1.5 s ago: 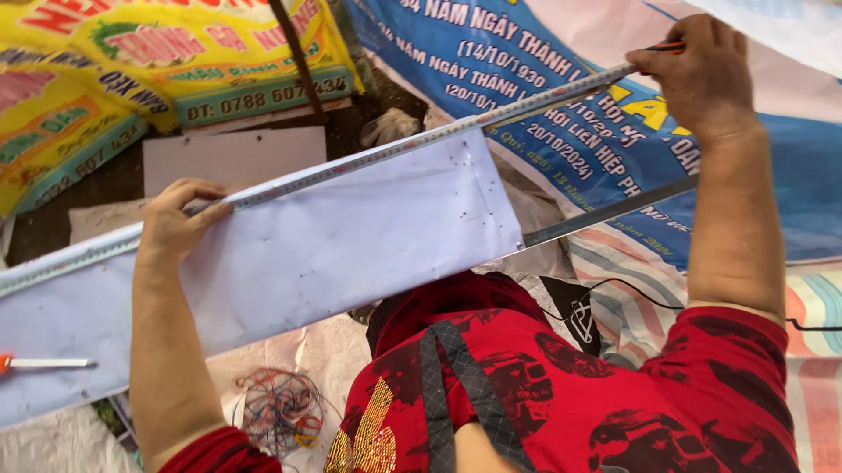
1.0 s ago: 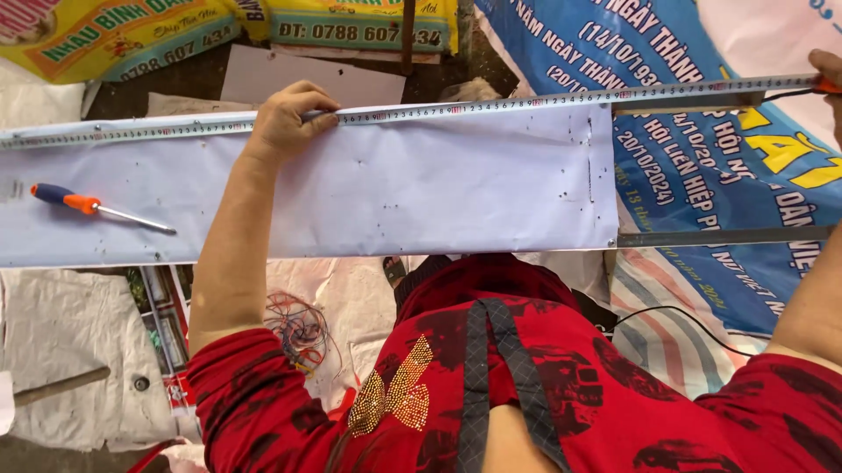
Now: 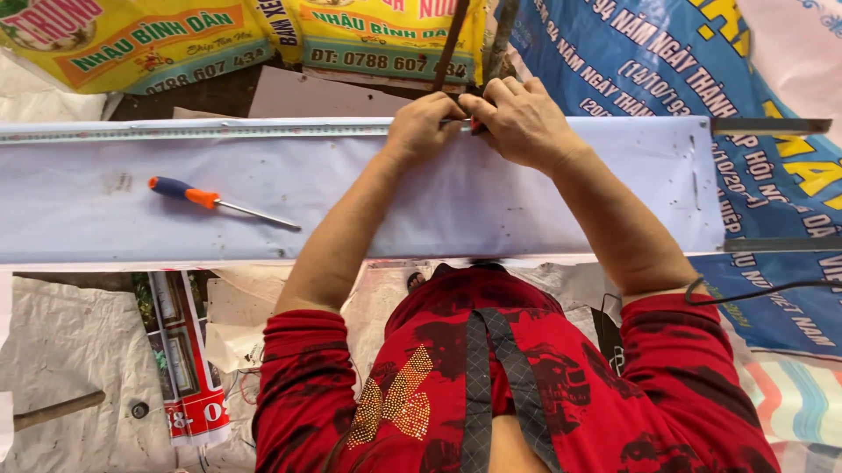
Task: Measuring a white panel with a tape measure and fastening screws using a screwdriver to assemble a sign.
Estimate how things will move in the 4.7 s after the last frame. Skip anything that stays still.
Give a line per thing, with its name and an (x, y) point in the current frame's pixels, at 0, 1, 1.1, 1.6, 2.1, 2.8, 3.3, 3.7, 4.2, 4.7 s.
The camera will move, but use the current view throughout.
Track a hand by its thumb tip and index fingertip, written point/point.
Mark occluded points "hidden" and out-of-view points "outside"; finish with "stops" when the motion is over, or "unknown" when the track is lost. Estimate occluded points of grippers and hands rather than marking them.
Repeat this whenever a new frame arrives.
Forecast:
black and orange tape measure: (482, 125) (457, 127) (453, 133) (431, 147) (430, 180) (382, 259) (316, 295) (307, 310) (317, 309) (321, 264)
left hand: (456, 127)/(458, 117) (451, 109)/(451, 106) (439, 127)/(427, 125) (366, 150)/(363, 156) (237, 211)/(237, 217) (151, 297)/(155, 290) (227, 288)/(223, 303) (289, 293)/(286, 297) (277, 301)/(272, 293) (311, 263)/(320, 237)
right hand: (477, 126)/(464, 96) (464, 135)/(454, 107) (458, 141)/(448, 113) (449, 152)/(436, 120) (465, 180)/(451, 149) (460, 245)/(445, 214) (354, 283)/(335, 265) (332, 305)/(311, 286) (329, 305)/(319, 287) (334, 270)/(339, 239)

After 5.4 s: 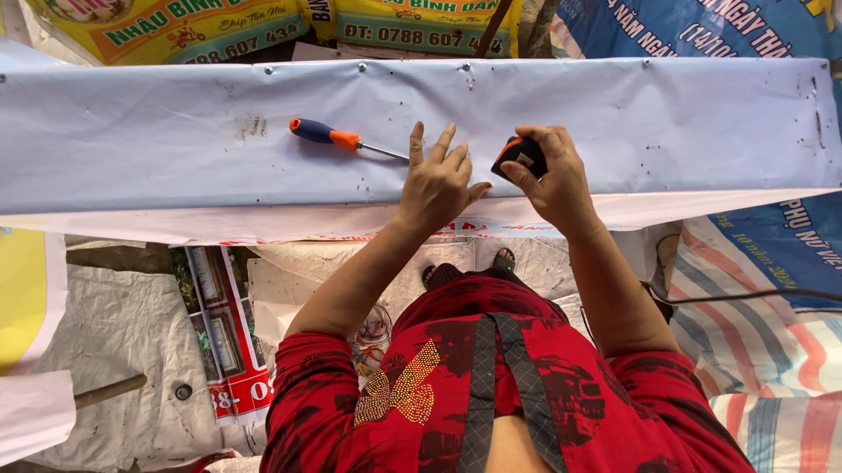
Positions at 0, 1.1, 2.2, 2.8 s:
black and orange tape measure: (520, 159) (403, 152) (464, 71) (464, 71)
blue and orange screwdriver: (350, 141) (316, 158) (609, 127) outside
left hand: (488, 180)/(467, 155) (369, 193)/(368, 185) (507, 146)/(516, 136) (571, 60)/(553, 30)
right hand: (498, 167)/(516, 133) (398, 151)/(403, 120) (625, 158)/(640, 109) outside

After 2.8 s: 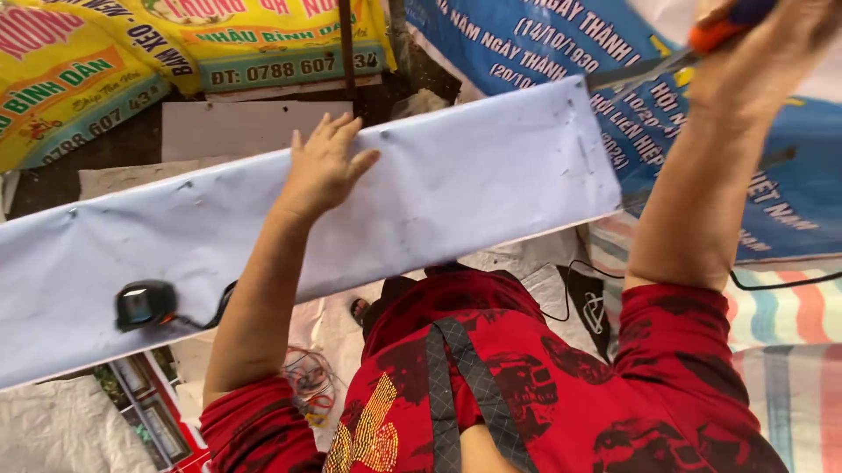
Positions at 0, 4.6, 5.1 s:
left hand: (375, 156)/(356, 124) (367, 144)/(350, 111) (367, 142)/(341, 108)

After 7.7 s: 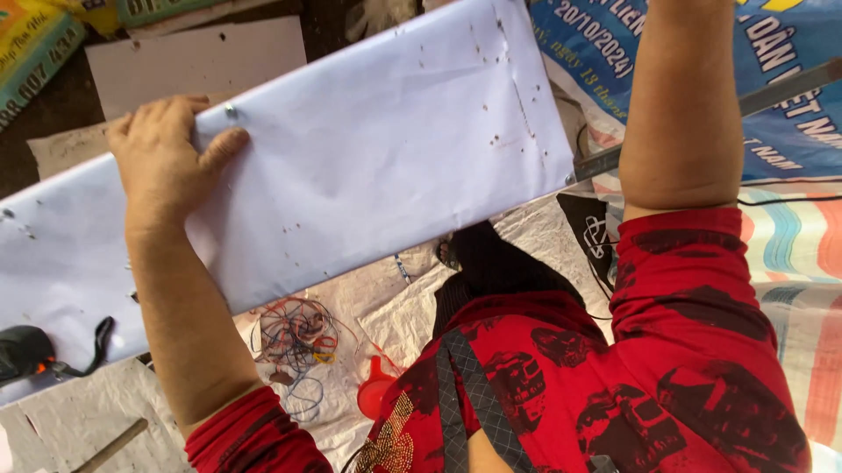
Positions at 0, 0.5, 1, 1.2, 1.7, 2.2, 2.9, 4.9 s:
blue and orange screwdriver: hidden outside outside (239, 74) (8, 173) (14, 181) outside (52, 120)
left hand: (251, 137)/(209, 112) (245, 151)/(211, 116) (239, 159)/(224, 138) (236, 159)/(225, 142) (210, 157)/(203, 153) stops

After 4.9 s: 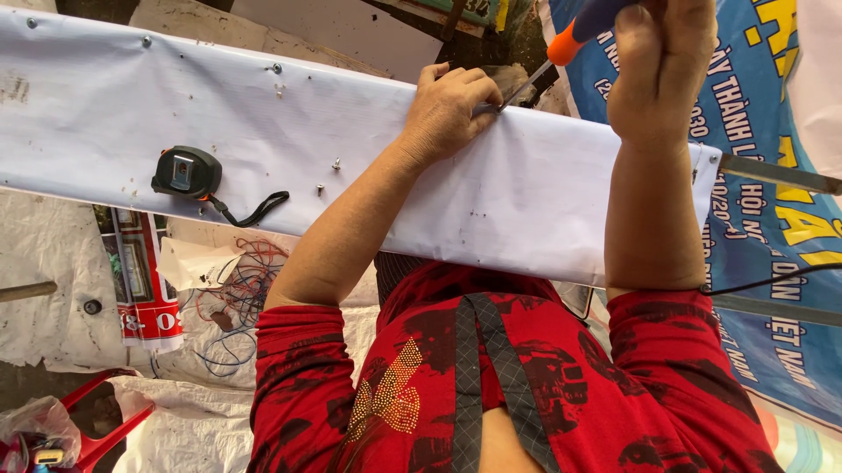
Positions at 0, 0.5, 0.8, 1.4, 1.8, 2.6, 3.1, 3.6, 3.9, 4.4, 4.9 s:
blue and orange screwdriver: (563, 49) (564, 43) (552, 50) (556, 47) (575, 42) (570, 60) (564, 60) (566, 58) (559, 62) (559, 71) (571, 62)
right hand: (632, 13)/outside outside (597, 38)/outside (587, 25)/outside (647, 11)/outside (625, 27)/outside (632, 36)/outside (629, 47)/outside (578, 30)/outside (603, 72)/outside (600, 52)/outside

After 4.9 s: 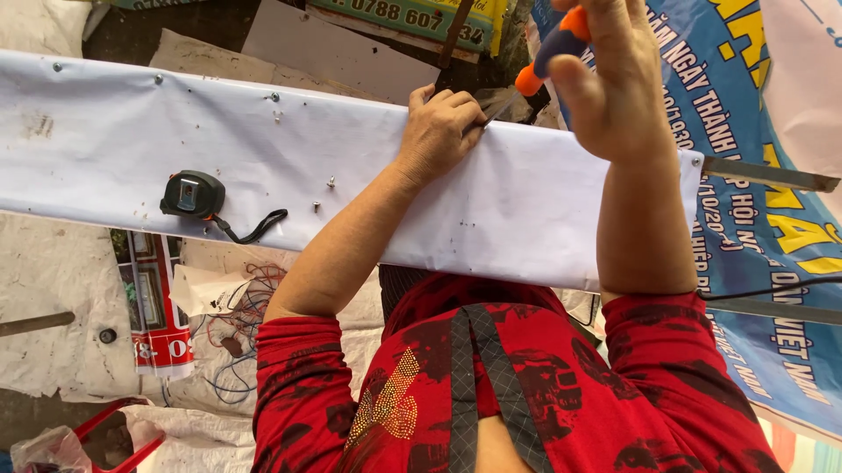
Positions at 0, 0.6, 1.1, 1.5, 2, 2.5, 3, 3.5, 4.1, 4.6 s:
blue and orange screwdriver: (534, 76) (528, 81) (538, 80) (531, 86) (517, 90) (520, 86) (542, 83) (565, 78) (458, 86) (436, 71)
left hand: (481, 127)/(480, 122) (477, 125)/(479, 122) (476, 128)/(480, 125) (474, 128)/(478, 124) (475, 127)/(476, 124) (465, 124)/(476, 125) (473, 128)/(480, 126) (413, 136)/(418, 107) (395, 114)/(403, 102) (406, 120)/(406, 112)
right hand: (558, 65)/outside (565, 86)/(549, 0) (563, 65)/(560, 3) (523, 64)/outside (505, 78)/(541, 15) (547, 65)/(542, 15) (540, 28)/(584, 7) (612, 31)/(647, 2) (487, 58)/(512, 43) (455, 32)/(470, 15)

